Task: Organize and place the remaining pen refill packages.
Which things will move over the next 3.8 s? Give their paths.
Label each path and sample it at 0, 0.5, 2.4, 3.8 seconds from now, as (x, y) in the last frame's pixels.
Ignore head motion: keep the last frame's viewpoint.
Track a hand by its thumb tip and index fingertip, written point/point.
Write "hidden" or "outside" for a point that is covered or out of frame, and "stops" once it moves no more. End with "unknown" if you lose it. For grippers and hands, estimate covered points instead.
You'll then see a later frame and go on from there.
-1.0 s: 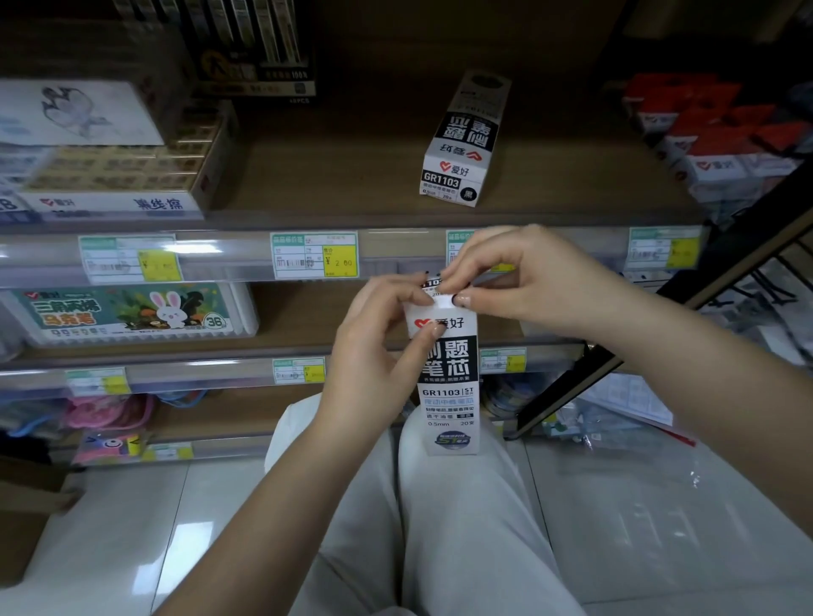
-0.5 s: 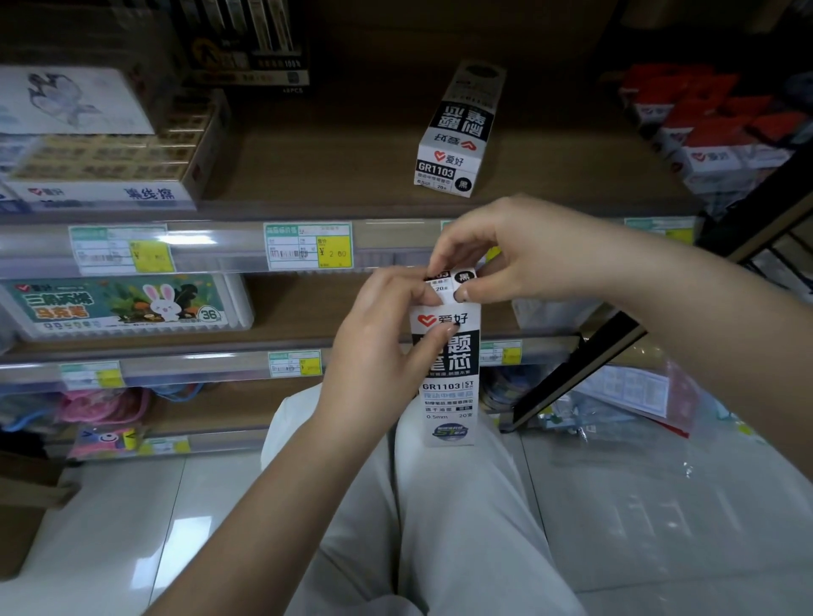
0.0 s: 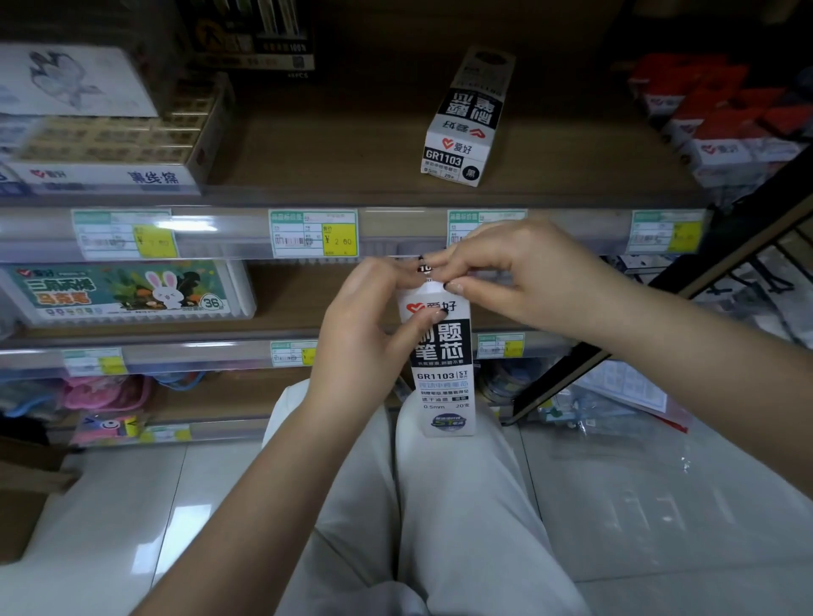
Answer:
black and white pen refill box: (441, 349) (442, 349) (302, 48) (325, 97)
black and white pen refill box: (467, 116) (467, 116) (467, 116) (397, 89)
left hand: (437, 302)/(419, 282) (436, 294)/(424, 276) (275, 102)/(286, 2) (290, 167)/(324, 90)
right hand: (439, 284)/(429, 273) (452, 288)/(431, 267) (455, 95)/(478, 6) (365, 152)/(372, 137)

